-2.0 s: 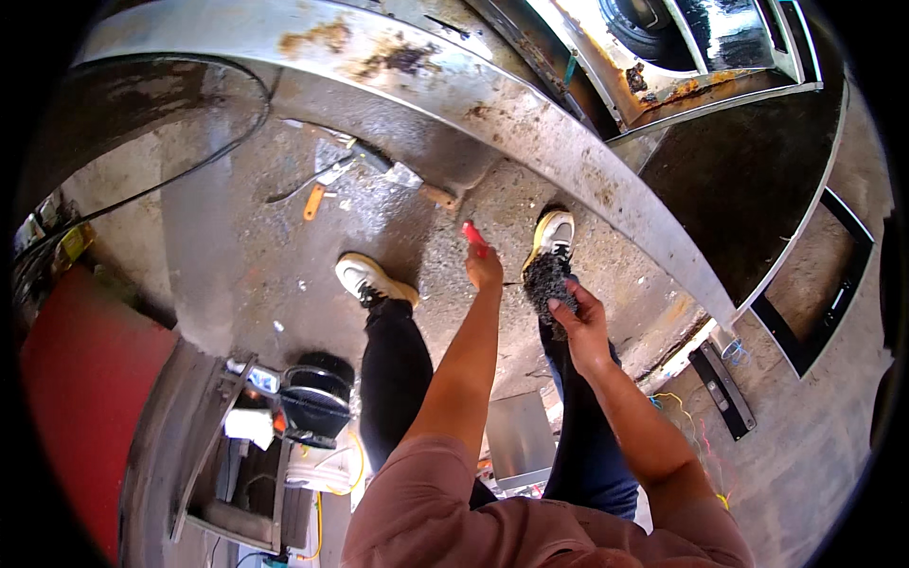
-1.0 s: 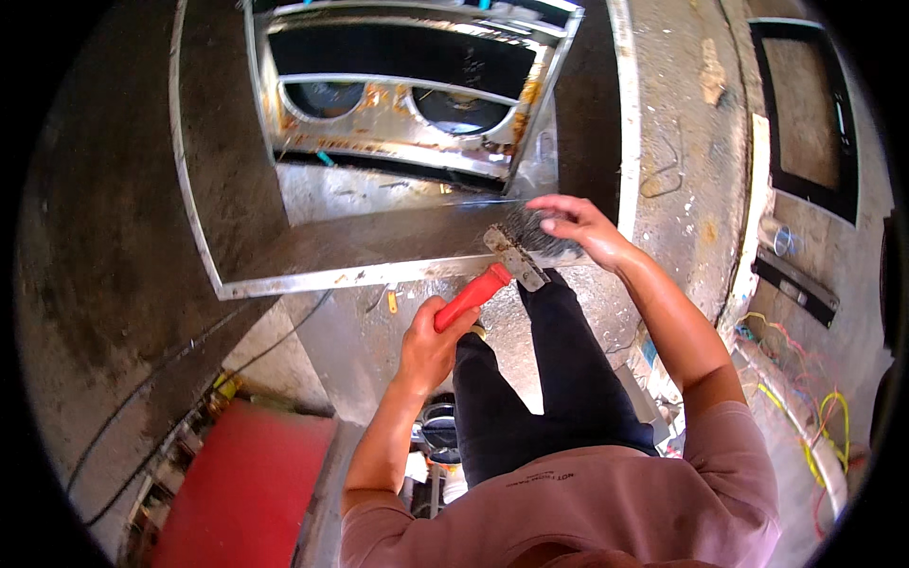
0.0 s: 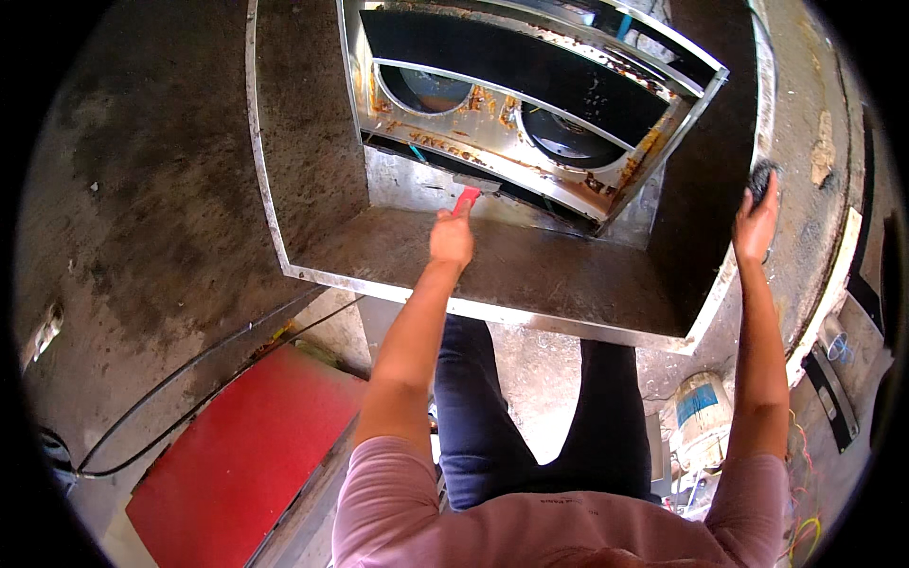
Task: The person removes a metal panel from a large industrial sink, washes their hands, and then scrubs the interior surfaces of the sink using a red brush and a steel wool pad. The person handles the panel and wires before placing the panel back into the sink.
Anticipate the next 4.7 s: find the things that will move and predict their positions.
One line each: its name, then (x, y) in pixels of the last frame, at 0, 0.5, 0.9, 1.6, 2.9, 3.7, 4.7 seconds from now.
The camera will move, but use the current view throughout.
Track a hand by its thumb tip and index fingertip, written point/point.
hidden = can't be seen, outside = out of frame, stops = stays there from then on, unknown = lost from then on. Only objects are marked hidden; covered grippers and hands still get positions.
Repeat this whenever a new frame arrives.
red-handled scraper: (469, 197) (459, 165) (474, 176) (433, 162) (417, 149) (443, 154) (465, 166)
steel wool pad: (761, 180) (767, 189) (767, 191) (772, 193) (778, 198) (776, 198) (771, 195)
left hand: (459, 230)/(466, 202) (462, 190)/(459, 168) (475, 198)/(471, 179) (429, 181)/(432, 171) (417, 169)/(420, 154) (440, 175)/(444, 160) (460, 188)/(462, 170)
right hand: (752, 187)/(774, 171) (756, 192)/(781, 183) (756, 194)/(781, 186) (761, 197)/(787, 191) (766, 201)/(793, 197) (761, 202)/(788, 196) (757, 197)/(786, 193)

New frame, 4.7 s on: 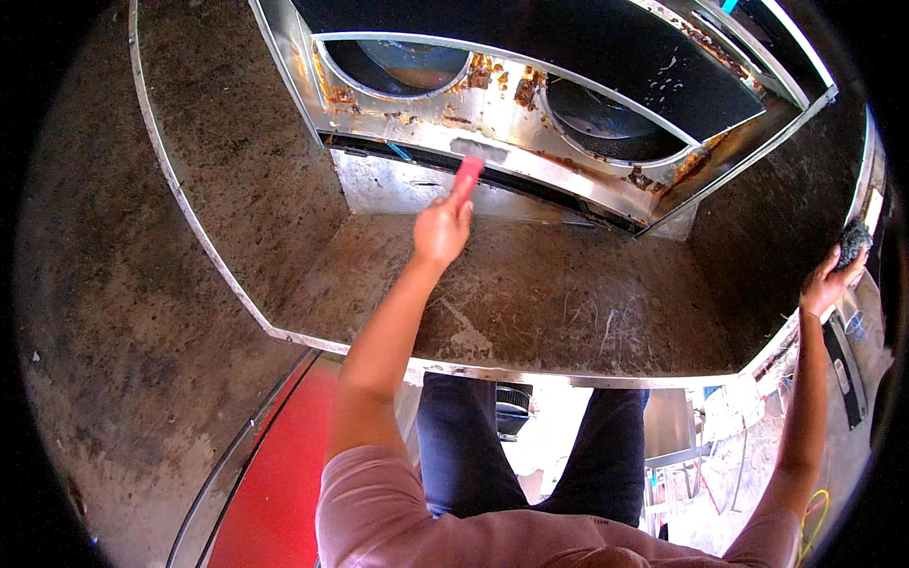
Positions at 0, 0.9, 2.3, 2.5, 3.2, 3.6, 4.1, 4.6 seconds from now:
red-handled scraper: (470, 170) (526, 171) (508, 145) (559, 157) (575, 169) (593, 177) (371, 113) (395, 124)
left hand: (467, 204)/(466, 177) (529, 204)/(527, 178) (467, 172)/(505, 162) (512, 173)/(552, 167) (537, 193)/(573, 180) (546, 197)/(578, 186) (343, 139)/(361, 112) (391, 142)/(396, 128)

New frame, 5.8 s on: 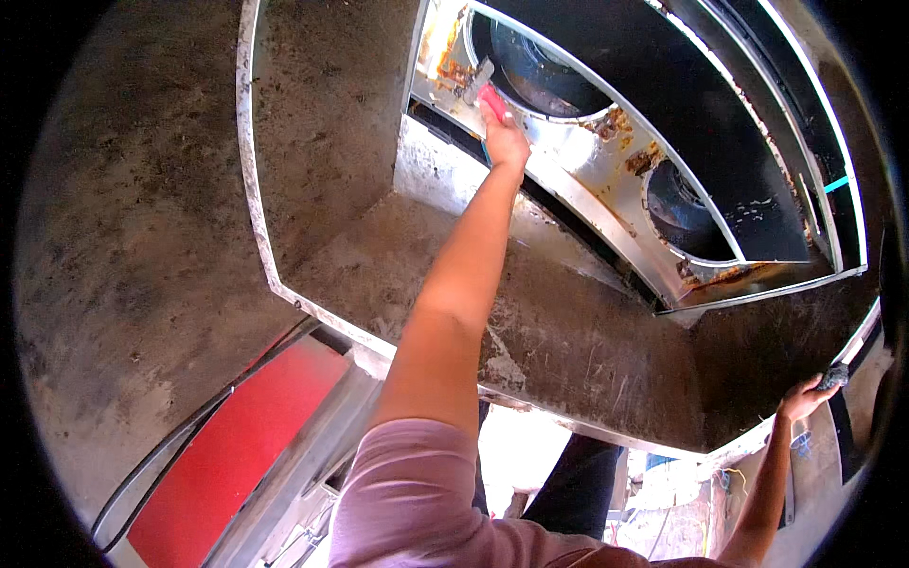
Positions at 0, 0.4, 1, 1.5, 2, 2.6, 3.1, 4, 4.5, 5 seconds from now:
red-handled scraper: (490, 98) (472, 94) (453, 82) (465, 43) (480, 103) (452, 123) (430, 74) (436, 107) (442, 113) (446, 123)
left hand: (501, 121)/(474, 108) (484, 109)/(467, 97) (460, 91)/(442, 78) (480, 50)/(460, 40) (489, 116)/(477, 103) (459, 141)/(447, 121) (427, 83)/(427, 85) (410, 136)/(431, 114) (428, 137)/(441, 113) (434, 139)/(444, 118)

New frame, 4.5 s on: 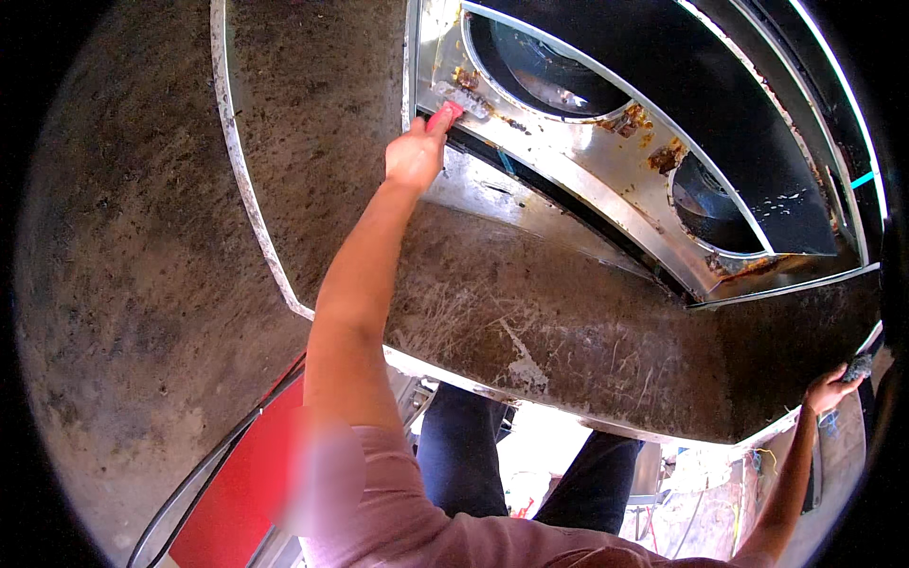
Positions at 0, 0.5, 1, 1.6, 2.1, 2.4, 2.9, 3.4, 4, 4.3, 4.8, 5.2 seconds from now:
red-handled scraper: (449, 114) (454, 124) (447, 99) (593, 193) (598, 174) (669, 275) (746, 271) (712, 280) (741, 267) stops
left hand: (437, 140)/(448, 113) (443, 142)/(451, 118) (441, 124)/(451, 95) (570, 217)/(592, 186) (579, 196)/(603, 170) (655, 300)/(670, 265) (745, 296)/(741, 265) (692, 295)/(718, 277) (732, 270)/(734, 264) (731, 268)/(741, 262) (726, 281)/(740, 278) (722, 278)/(745, 272)

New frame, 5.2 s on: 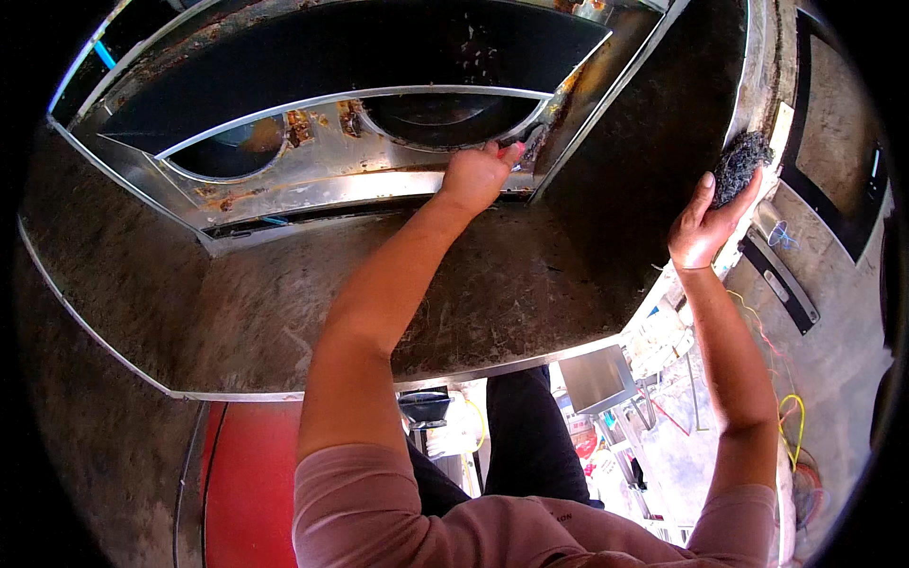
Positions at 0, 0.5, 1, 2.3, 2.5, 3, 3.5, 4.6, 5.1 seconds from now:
red-handled scraper: (517, 149) (515, 147) (528, 131) (554, 128) (545, 171) (618, 385) (685, 449) (658, 459) (670, 455)
steel wool pad: (739, 166) (738, 164) (740, 164) (739, 160) (740, 156) (750, 364) (665, 467) (640, 469) (654, 463)
left hand: (490, 170)/(516, 147) (489, 166)/(516, 147) (505, 152)/(531, 131) (523, 153)/(551, 127) (519, 202)/(538, 161) (595, 416)/(611, 384) (667, 459)/(686, 449) (674, 460)/(676, 460) (682, 451)/(684, 451)
right hand: (709, 171)/(759, 166) (709, 169)/(760, 164) (709, 170)/(761, 163) (707, 167)/(760, 157) (711, 165)/(763, 154) (740, 372)/(759, 358) (669, 465)/(666, 463) (654, 463)/(652, 460) (666, 459)/(664, 456)

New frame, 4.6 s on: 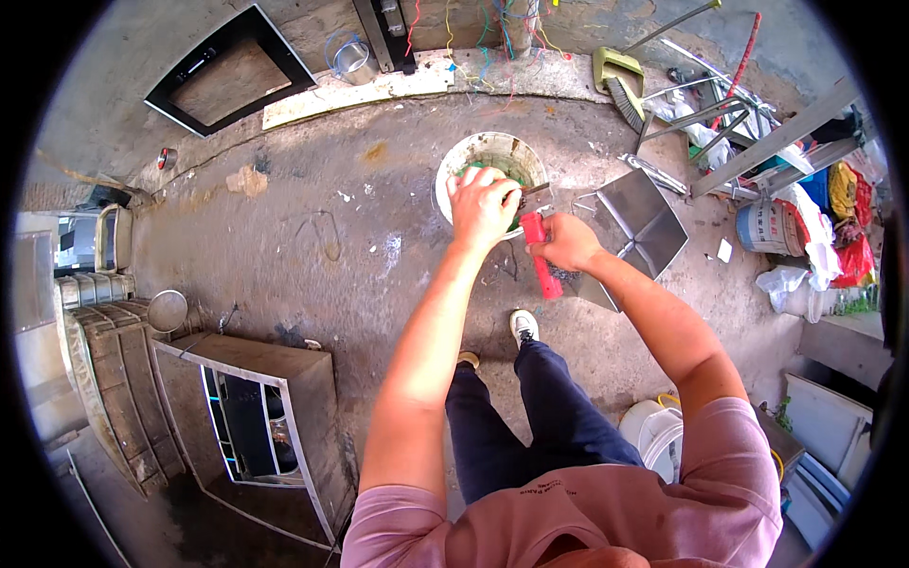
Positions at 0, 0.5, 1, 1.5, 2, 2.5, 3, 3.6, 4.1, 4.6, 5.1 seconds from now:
red-handled scraper: (535, 234) (554, 182) (563, 162) (367, 285) (269, 446) (238, 471) (223, 429) (230, 421) stops
steel wool pad: (565, 278) (571, 230) (479, 268) (399, 301) (269, 419) (203, 364) (210, 361) stops
left hand: (518, 193)/(515, 189) (526, 155)/(524, 152) (484, 147)/(490, 135) (382, 327)/(360, 307) (282, 457)/(276, 453) (243, 479)/(243, 477) (222, 432)/(225, 431) (230, 422)/(233, 421) (230, 430)/(232, 429) stops
right hand: (533, 251)/(547, 246) (557, 197)/(567, 193) (560, 178)/(574, 175) (375, 285)/(378, 286) (262, 419)/(262, 411) (201, 368)/(197, 359) (210, 363)/(203, 355) stops

